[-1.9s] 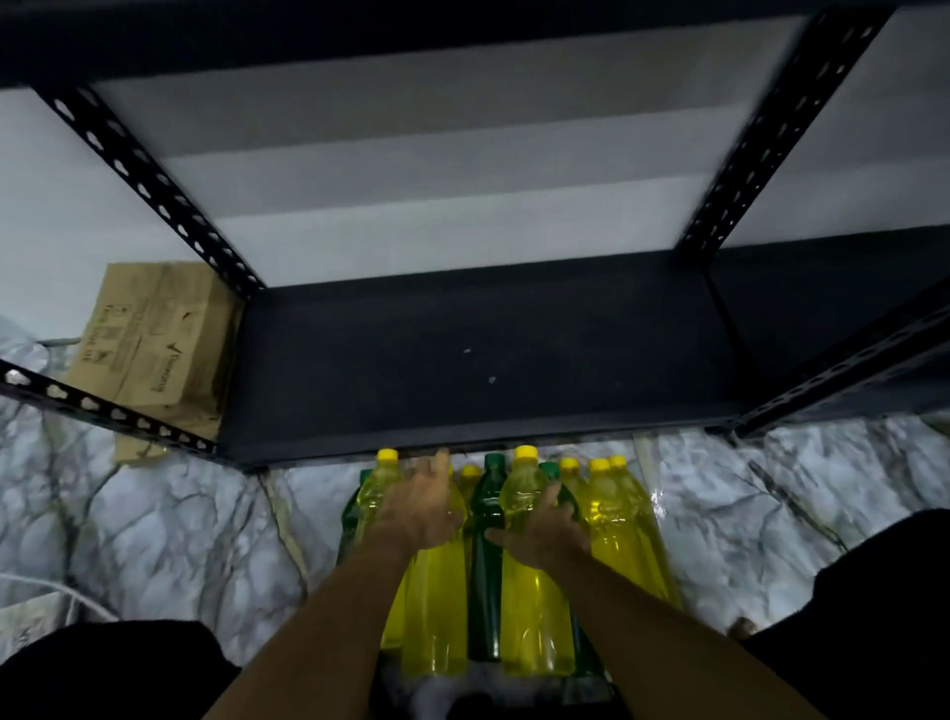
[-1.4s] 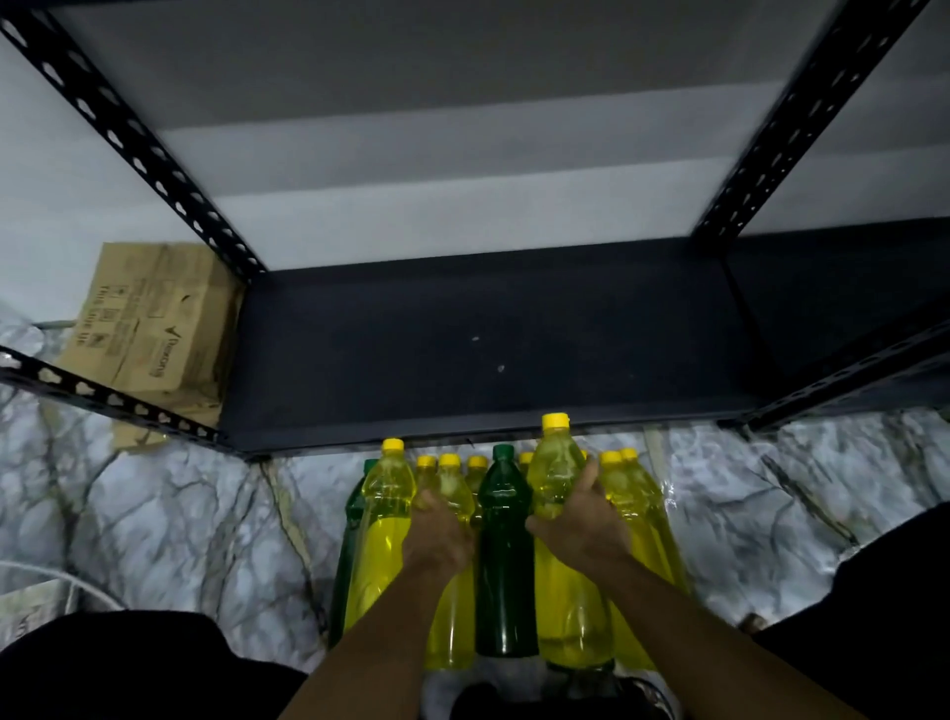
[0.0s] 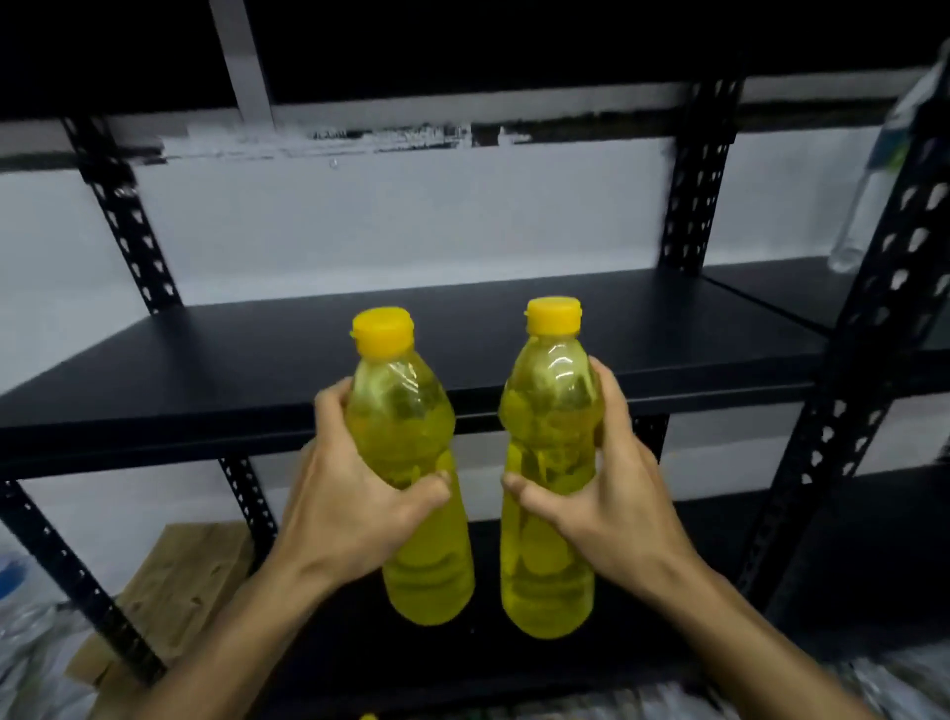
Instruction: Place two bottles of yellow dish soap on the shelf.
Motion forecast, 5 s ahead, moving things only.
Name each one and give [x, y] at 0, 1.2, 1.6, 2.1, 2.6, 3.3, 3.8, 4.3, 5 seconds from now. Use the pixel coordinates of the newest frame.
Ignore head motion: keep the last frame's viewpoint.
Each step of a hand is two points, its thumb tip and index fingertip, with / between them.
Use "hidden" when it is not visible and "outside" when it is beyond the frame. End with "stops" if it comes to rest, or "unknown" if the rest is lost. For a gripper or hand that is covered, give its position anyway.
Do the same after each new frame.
yellow dish soap bottle: [411, 468] [446, 234] [446, 235] [455, 241] [460, 238] [472, 239] [540, 219] [591, 204] [598, 195]
yellow dish soap bottle: [551, 469] [543, 225] [543, 223] [553, 232] [555, 229] [562, 231] [620, 210] [652, 199] [652, 192]
left hand: [445, 478]/[380, 391] [480, 215]/[429, 157] [505, 297]/[399, 252] [467, 319]/[438, 280] [495, 321]/[429, 274] [501, 342]/[442, 272] [565, 302]/[519, 265] [611, 276]/[567, 243] [618, 261]/[578, 228]
right hand: [501, 483]/[584, 350] [510, 222]/[571, 120] [497, 298]/[588, 225] [568, 302]/[569, 261] [537, 324]/[587, 266] [534, 330]/[590, 256] [600, 294]/[628, 260] [629, 269]/[658, 240] [639, 251]/[669, 229]

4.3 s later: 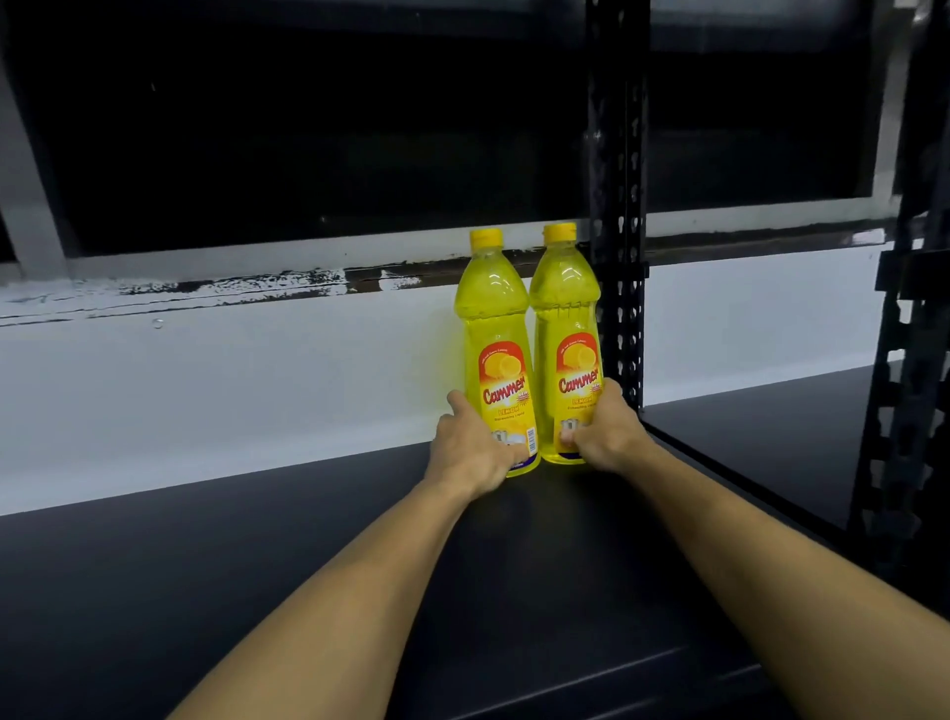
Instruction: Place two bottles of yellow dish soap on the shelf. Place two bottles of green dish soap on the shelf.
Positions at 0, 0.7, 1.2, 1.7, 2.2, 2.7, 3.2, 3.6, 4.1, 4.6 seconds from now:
yellow dish soap bottle: [497, 353] [510, 338] stops
left hand: [531, 447]/[473, 403] [541, 417]/[490, 378] [541, 417]/[490, 378] [534, 416]/[473, 388] [433, 476]/[378, 405] outside outside outside outside outside
right hand: [553, 433]/[585, 392] [566, 401]/[597, 372] [564, 402]/[598, 370] [565, 405]/[618, 369] [496, 470]/[505, 421] outside outside outside outside outside

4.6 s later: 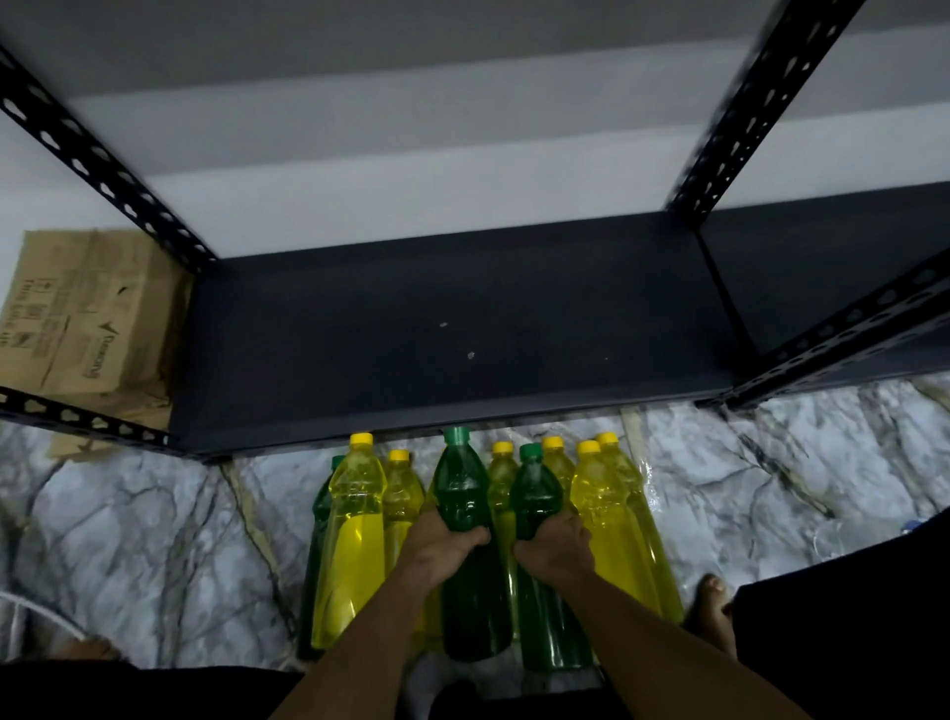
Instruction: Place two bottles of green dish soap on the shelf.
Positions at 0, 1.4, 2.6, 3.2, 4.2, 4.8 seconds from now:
green dish soap bottle: [468, 545] [305, 314] hidden hidden hidden hidden
left hand: [491, 538]/[461, 516] [434, 380]/[366, 219] unknown
right hand: [510, 536]/[561, 514] [676, 338]/outside unknown

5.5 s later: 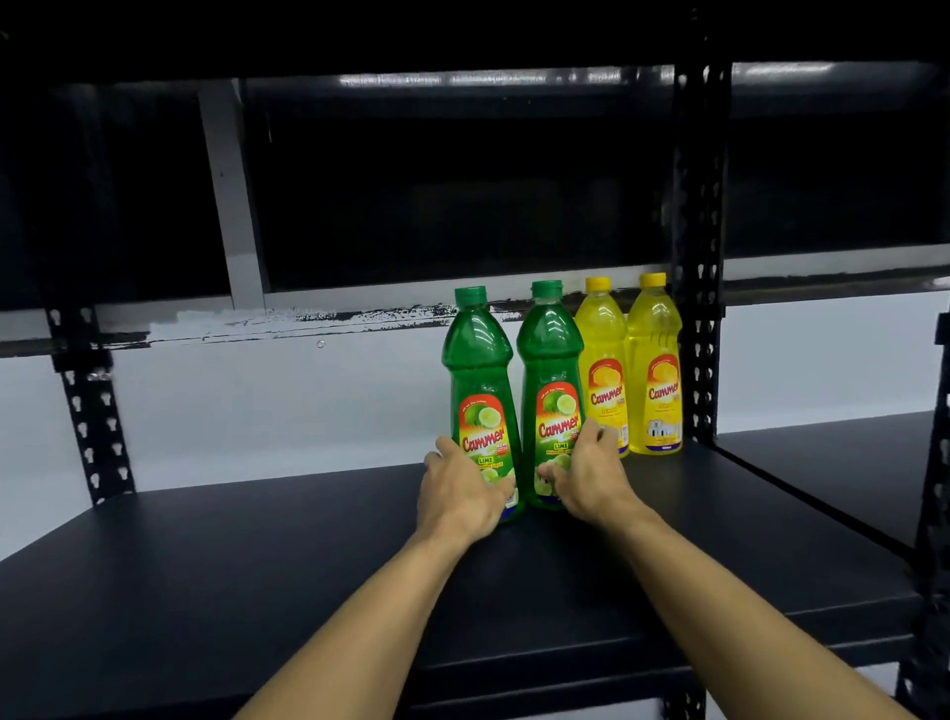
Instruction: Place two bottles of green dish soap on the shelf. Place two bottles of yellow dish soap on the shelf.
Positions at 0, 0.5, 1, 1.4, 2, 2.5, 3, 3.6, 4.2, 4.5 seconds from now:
green dish soap bottle: [481, 405] [485, 381] [485, 372] [484, 371] [485, 373] [486, 382] stops
green dish soap bottle: [552, 396] [547, 376] [545, 367] [543, 365] [544, 368] stops
left hand: [511, 476]/[459, 450] [511, 446]/[466, 425] [509, 439]/[466, 416] [509, 437]/[465, 415] [504, 440]/[456, 414] [490, 522]/[474, 474] outside outside outside outside
right hand: [543, 467]/[577, 434] [537, 433]/[580, 406] [534, 433]/[572, 394] [536, 431]/[570, 395] [541, 435]/[571, 401] [505, 504]/[519, 444] outside outside outside outside

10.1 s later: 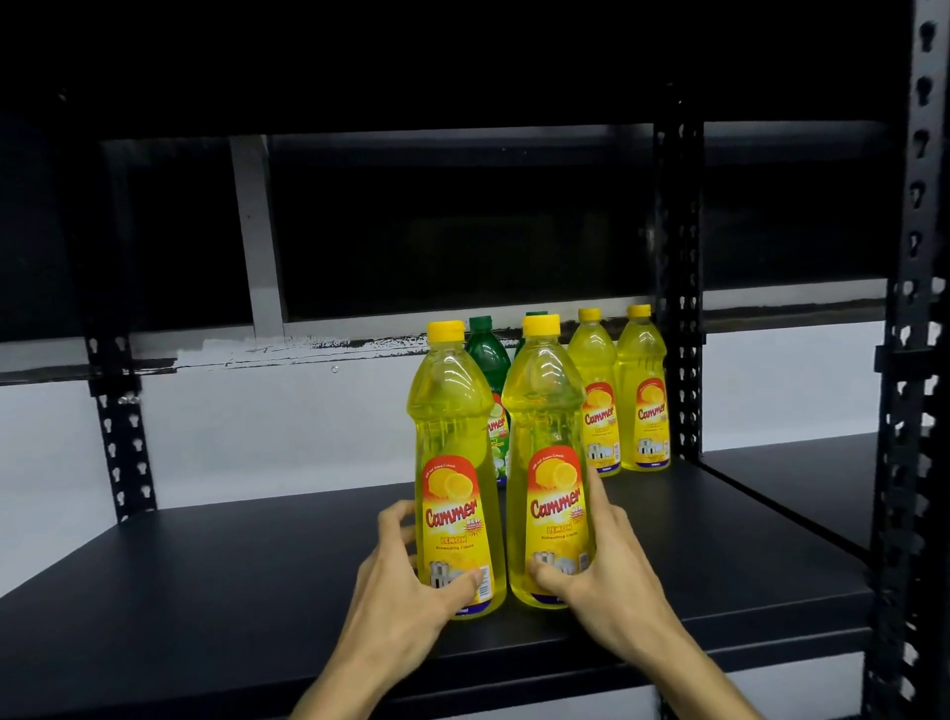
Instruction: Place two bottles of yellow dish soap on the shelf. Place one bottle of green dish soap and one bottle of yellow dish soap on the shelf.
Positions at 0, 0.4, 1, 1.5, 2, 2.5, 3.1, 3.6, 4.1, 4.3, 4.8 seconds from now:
yellow dish soap bottle: [456, 471] [484, 461] [601, 419] [624, 407] [622, 404] [622, 403] [624, 404] [624, 404] [624, 404] hidden hidden
yellow dish soap bottle: [546, 463] [569, 452] [667, 413] [680, 401] [677, 400] [677, 399] [682, 402] [682, 402] [682, 402] hidden hidden
left hand: [485, 572]/[425, 502] [512, 553]/[453, 489] [620, 493]/[563, 442] [644, 471]/[596, 438] [643, 468]/[596, 438] [643, 467]/[596, 440] [629, 479]/[573, 440] [548, 550]/[538, 534] outside outside outside
right hand: [527, 563]/[589, 456] [547, 542]/[614, 453] [651, 491]/[665, 460] [660, 465]/[689, 441] [659, 462]/[689, 437] [659, 462]/[687, 437] [660, 473]/[703, 436] [611, 554]/[615, 527] outside outside outside

